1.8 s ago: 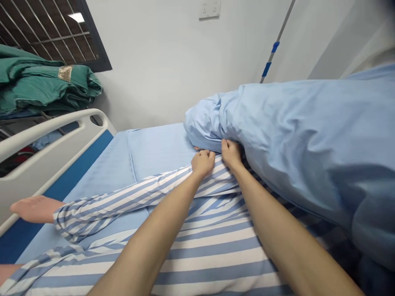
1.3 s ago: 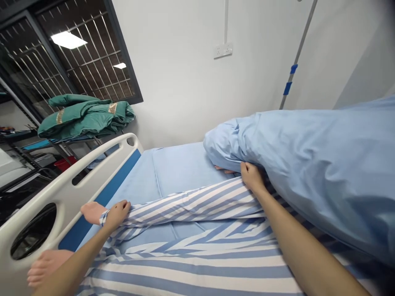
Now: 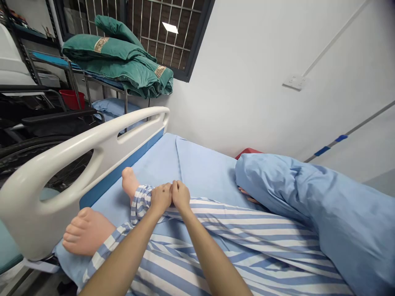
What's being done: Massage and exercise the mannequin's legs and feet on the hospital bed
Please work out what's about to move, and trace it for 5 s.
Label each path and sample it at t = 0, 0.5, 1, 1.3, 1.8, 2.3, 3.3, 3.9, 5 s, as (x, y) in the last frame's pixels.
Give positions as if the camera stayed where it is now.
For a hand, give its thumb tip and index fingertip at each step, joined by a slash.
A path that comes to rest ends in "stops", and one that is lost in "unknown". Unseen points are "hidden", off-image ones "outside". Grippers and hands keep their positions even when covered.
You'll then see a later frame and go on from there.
left hand: (171, 186)/(171, 191) (170, 183)/(169, 192) (175, 183)/(175, 191) (175, 183)/(174, 189) (176, 186)/(175, 192) (179, 187)/(177, 194) (191, 184)/(192, 191) (194, 189)/(193, 195) (210, 186)/(209, 195)
right hand: (177, 181)/(174, 190) (176, 179)/(174, 189) (182, 178)/(180, 188) (180, 179)/(179, 189) (190, 181)/(191, 191) (190, 184)/(190, 194) (196, 182)/(196, 192) (205, 186)/(206, 197) (216, 185)/(214, 193)

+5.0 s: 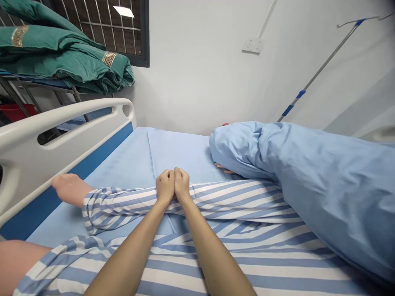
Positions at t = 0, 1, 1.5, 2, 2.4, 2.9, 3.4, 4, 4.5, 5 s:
left hand: (172, 171)/(172, 180) (180, 175)/(176, 184) (194, 175)/(194, 183) (193, 171)/(194, 180) (195, 171)/(194, 183) (205, 164)/(204, 175) (214, 173)/(213, 182) (214, 174)/(214, 182) (217, 175)/(215, 183) (232, 169)/(231, 176)
right hand: (176, 168)/(175, 177) (200, 165)/(200, 177) (205, 165)/(205, 176) (197, 165)/(201, 176) (215, 170)/(218, 181) (221, 166)/(221, 177) (220, 167)/(217, 176) (229, 158)/(229, 169) (229, 166)/(227, 177) (239, 164)/(238, 174)

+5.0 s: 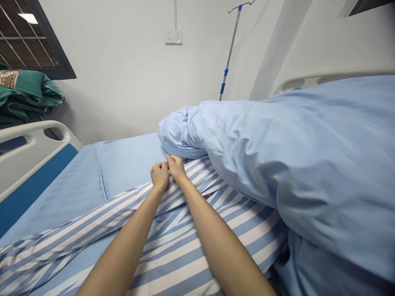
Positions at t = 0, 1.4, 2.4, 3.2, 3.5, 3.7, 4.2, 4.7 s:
left hand: (164, 161)/(166, 168) (172, 162)/(171, 170) (180, 158)/(182, 162) (127, 190)/(123, 202) (22, 287)/outside outside outside outside/(39, 283)
right hand: (167, 154)/(170, 163) (174, 153)/(177, 162) (180, 143)/(181, 150) (187, 153)/(186, 160) (185, 155)/(184, 161) (179, 161)/(179, 166) outside outside

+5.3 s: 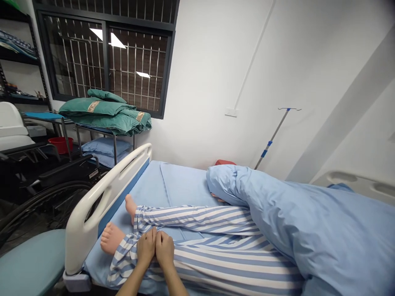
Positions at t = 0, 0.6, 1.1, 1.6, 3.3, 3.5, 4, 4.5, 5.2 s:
left hand: (152, 234)/(154, 230) (151, 224)/(155, 226) (157, 232)/(156, 232) (158, 231)/(158, 236) (157, 233)/(156, 232) (157, 234)/(155, 231) (156, 236)/(155, 232) (155, 236)/(154, 231) (158, 234)/(156, 233)

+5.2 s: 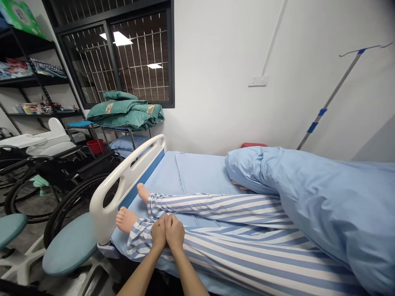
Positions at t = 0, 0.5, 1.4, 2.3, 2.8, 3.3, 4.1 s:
left hand: (167, 219)/(166, 219) (165, 220)/(166, 218) (165, 217)/(166, 223) (170, 219)/(172, 215) (169, 220)/(172, 217) (170, 219)/(172, 219) (176, 216)/(178, 219)
right hand: (170, 215)/(168, 223) (168, 214)/(166, 223) (170, 217)/(168, 225) (173, 216)/(169, 224) (171, 214)/(168, 222) (175, 215)/(170, 223) (179, 213)/(174, 223)

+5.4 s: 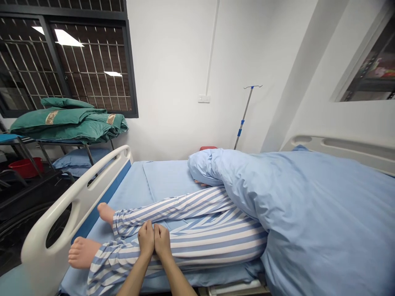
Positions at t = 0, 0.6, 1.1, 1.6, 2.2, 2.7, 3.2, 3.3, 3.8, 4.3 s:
left hand: (150, 222)/(153, 231) (153, 228)/(156, 232) (157, 231)/(158, 233) (160, 230)/(161, 235) (165, 229)/(168, 231) (166, 227)/(168, 233) (168, 228)/(169, 233) (168, 228)/(169, 234) (172, 214)/(173, 225) (176, 223)/(178, 231)
right hand: (156, 224)/(152, 235) (157, 224)/(154, 235) (164, 226)/(162, 237) (166, 224)/(165, 235) (169, 222)/(168, 233) (171, 216)/(172, 227) (175, 223)/(175, 234) (176, 221)/(177, 233) (178, 221)/(177, 231) (180, 221)/(180, 231)

